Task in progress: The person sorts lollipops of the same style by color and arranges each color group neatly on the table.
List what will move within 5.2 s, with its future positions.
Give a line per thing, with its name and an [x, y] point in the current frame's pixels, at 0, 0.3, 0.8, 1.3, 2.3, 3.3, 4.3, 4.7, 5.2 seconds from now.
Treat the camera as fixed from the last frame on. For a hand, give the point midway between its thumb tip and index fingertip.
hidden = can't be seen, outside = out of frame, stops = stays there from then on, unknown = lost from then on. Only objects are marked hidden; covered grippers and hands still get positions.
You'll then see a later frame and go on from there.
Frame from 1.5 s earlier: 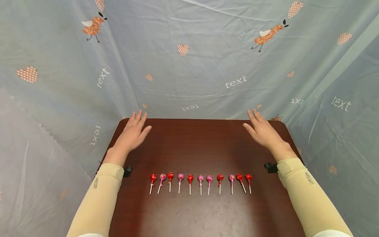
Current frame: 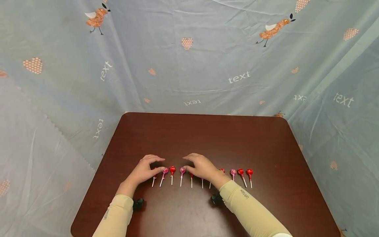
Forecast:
pink lollipop: [163, 176] [163, 176] [164, 175] [163, 175] [169, 139] stops
pink lollipop: [182, 175] [182, 175] [182, 175] [182, 175] [181, 175] [180, 174] [180, 140] stops
left hand: [157, 164] [158, 168] [159, 170] [160, 169] [164, 134] stops
right hand: [176, 162] [174, 166] [173, 169] [173, 169] [173, 170] [173, 167] [172, 135] stops

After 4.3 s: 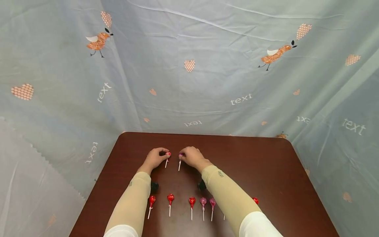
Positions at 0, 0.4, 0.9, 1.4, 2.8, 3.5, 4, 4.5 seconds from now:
left hand: [162, 153] [162, 153] [162, 153] [161, 152] [178, 159] [192, 184] [196, 193] [198, 197]
right hand: [172, 155] [169, 153] [170, 155] [171, 154] [206, 164] [209, 185] [205, 194] [203, 195]

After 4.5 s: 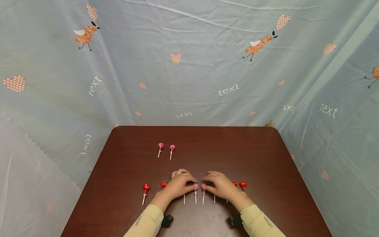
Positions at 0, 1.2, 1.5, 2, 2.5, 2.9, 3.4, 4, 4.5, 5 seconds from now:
pink lollipop: [196, 192] [182, 152] stops
pink lollipop: [204, 192] [204, 192] [204, 192] [204, 191] [202, 180] [198, 157] [193, 151] [190, 151] stops
left hand: [190, 184] [176, 146] stops
right hand: [195, 182] [195, 185] [195, 185] [195, 184] [194, 173] [190, 152] [185, 146] [181, 146] stops

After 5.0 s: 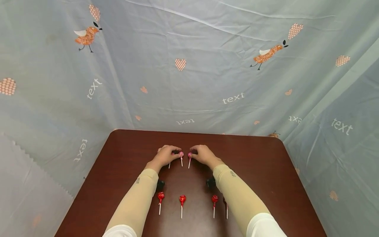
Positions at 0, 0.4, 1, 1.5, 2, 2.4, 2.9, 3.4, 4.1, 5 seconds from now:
pink lollipop: [226, 207] [226, 207] [226, 207] [226, 207] [226, 207] [226, 207] [232, 203] [229, 194] [210, 161] [201, 158]
right hand: [182, 152] [186, 152] [213, 165] [240, 185] [229, 191] [221, 193] [220, 194] [218, 186] [200, 155] [192, 153]

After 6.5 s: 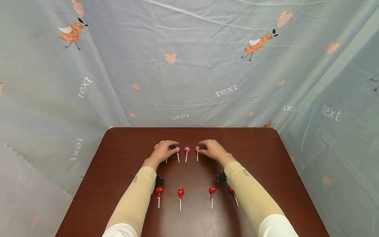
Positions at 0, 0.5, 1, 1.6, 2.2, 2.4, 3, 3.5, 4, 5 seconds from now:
red lollipop: hidden hidden [139, 200] [139, 200] [139, 200] [139, 200] [139, 200] [138, 201] [137, 201] [147, 171]
left hand: [171, 146] [167, 150] [158, 157] [143, 172] [135, 182] [134, 183] [135, 186] [135, 191] [134, 190] [145, 162]
right hand: [191, 147] [192, 150] [185, 159] [164, 177] [149, 188] [148, 189] [147, 190] [148, 190] stops

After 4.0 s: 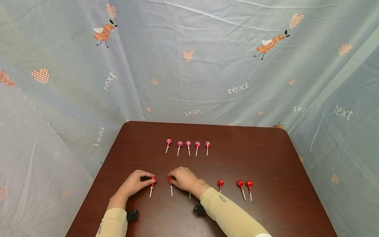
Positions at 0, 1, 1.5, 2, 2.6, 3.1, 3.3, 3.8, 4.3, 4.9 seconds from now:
red lollipop: [153, 185] [162, 159] [161, 159] [162, 165] [163, 165] [164, 165] [160, 155] stops
red lollipop: [171, 184] [170, 183] [173, 172] [177, 167] [177, 166] [177, 166] [174, 157] stops
left hand: [148, 178] [158, 154] [158, 155] [158, 160] unknown
right hand: [162, 178] [162, 178] [165, 168] [170, 162] [169, 162] [169, 162] [170, 159] [186, 151] [204, 161] [207, 173]

